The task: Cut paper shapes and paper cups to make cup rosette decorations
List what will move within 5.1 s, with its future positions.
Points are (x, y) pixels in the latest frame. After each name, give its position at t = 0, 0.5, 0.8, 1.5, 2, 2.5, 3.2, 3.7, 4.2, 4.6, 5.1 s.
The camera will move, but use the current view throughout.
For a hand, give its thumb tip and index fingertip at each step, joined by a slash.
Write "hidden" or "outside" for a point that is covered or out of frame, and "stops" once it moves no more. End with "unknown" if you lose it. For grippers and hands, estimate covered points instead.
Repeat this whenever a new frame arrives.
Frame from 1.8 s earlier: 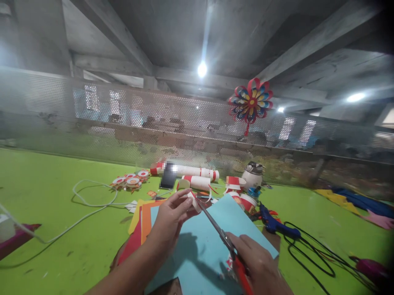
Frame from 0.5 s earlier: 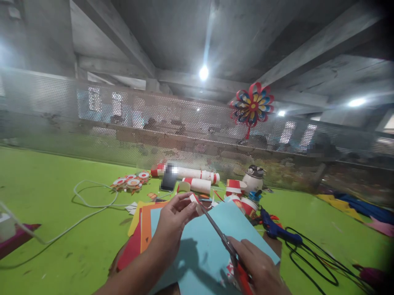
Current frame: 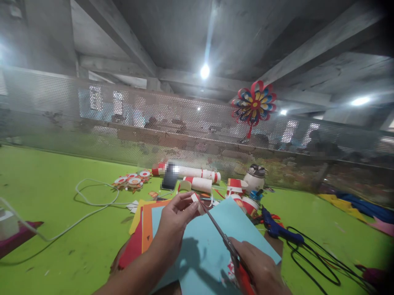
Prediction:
right hand: (233, 263)/(225, 241) (233, 264)/(226, 242) (234, 261)/(226, 239) (236, 262)/(227, 241) (238, 261)/(229, 238) (238, 261)/(230, 238) (241, 260)/(231, 234) (238, 261)/(231, 236) (239, 262)/(231, 237) (240, 260)/(232, 234) (239, 259)/(230, 234)

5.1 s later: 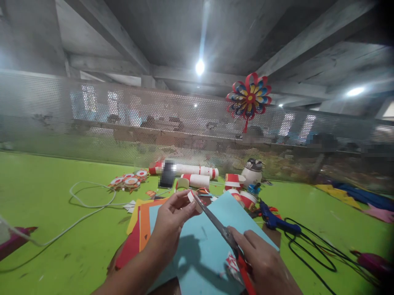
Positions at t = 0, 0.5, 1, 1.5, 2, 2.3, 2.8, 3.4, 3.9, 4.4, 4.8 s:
red-handled scissors: (231, 240) (244, 228) (238, 227) (236, 222) (234, 224) (235, 221) (234, 223) (232, 227) (231, 229) (229, 228) (227, 231)
red and white paper cup base: (193, 199) (196, 201) (194, 205) (186, 203) (200, 215) (198, 215) (194, 213) (209, 243) (211, 253) (225, 280) (226, 284)
left hand: (198, 202)/(193, 193) (195, 201)/(193, 188) (190, 196)/(196, 199) (191, 211)/(190, 191) (204, 223)/(205, 202) (203, 213)/(204, 210) (193, 206)/(201, 211) (229, 255)/(229, 240) (223, 263)/(225, 248) outside/(226, 275) outside/(227, 280)
right hand: (237, 253)/(227, 229) (245, 235)/(234, 222) (238, 228)/(233, 226) (237, 225)/(234, 222) (234, 229)/(233, 224) (231, 226)/(234, 220) (237, 228)/(232, 221) (233, 232)/(226, 220) (230, 234)/(224, 224) (228, 235)/(223, 226) (228, 239)/(223, 231)

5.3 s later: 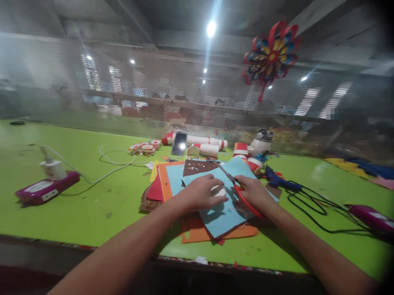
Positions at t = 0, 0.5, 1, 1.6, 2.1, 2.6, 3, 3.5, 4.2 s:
red-handled scissors: (235, 182) (237, 180) (241, 174) (245, 175) (243, 175) (240, 188) (242, 184) (242, 187) (238, 190)
red and white paper cup base: (219, 192) (213, 184) (213, 178) (205, 166) (201, 168) (195, 162) (197, 158) (196, 162) (194, 163)
left hand: (229, 200)/(228, 189) (216, 192)/(221, 167) (218, 185)/(216, 172) (208, 172)/(209, 158) (202, 162)/(204, 166) (195, 156)/(197, 151) (200, 165)/(200, 149) (197, 156)/(201, 158) (193, 158)/(196, 156)
right hand: (235, 187)/(231, 182) (239, 186)/(235, 179) (242, 181)/(236, 172) (235, 179)/(235, 174) (236, 180)/(240, 173) (231, 191)/(226, 185) (234, 189)/(229, 182) (233, 192)/(229, 186) (231, 196)/(228, 193)

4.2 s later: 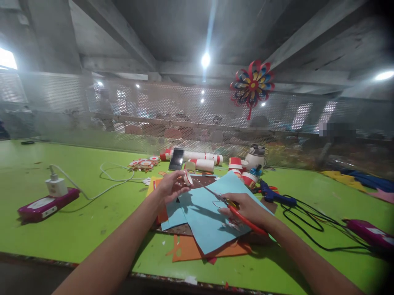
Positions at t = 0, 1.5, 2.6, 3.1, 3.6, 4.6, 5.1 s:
red-handled scissors: (229, 204) (228, 199) (227, 195) (226, 196) (225, 195) (230, 186) (222, 192)
red and white paper cup base: (188, 178) (189, 177) hidden hidden (194, 200) (192, 168) (191, 165)
right hand: (222, 210)/(220, 207) (219, 200)/(219, 197) (222, 197)/(223, 194) (221, 199)/(222, 195) (222, 199)/(221, 195) (230, 196)/(222, 191) (224, 198)/(215, 200)

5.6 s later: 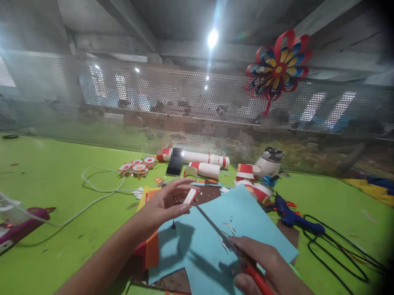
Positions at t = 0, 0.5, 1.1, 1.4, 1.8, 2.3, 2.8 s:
red-handled scissors: (234, 245) (233, 250) (231, 253) (230, 255) (231, 255) (231, 253) (231, 251)
red and white paper cup base: (190, 197) (186, 202) (185, 203) (185, 205) (185, 200) (186, 206) (186, 205)
left hand: (189, 206)/(194, 185) (187, 210)/(195, 191) (184, 215)/(192, 182) (183, 221)/(196, 194) (183, 212)/(190, 183) (184, 222)/(195, 193) (185, 223)/(193, 187)

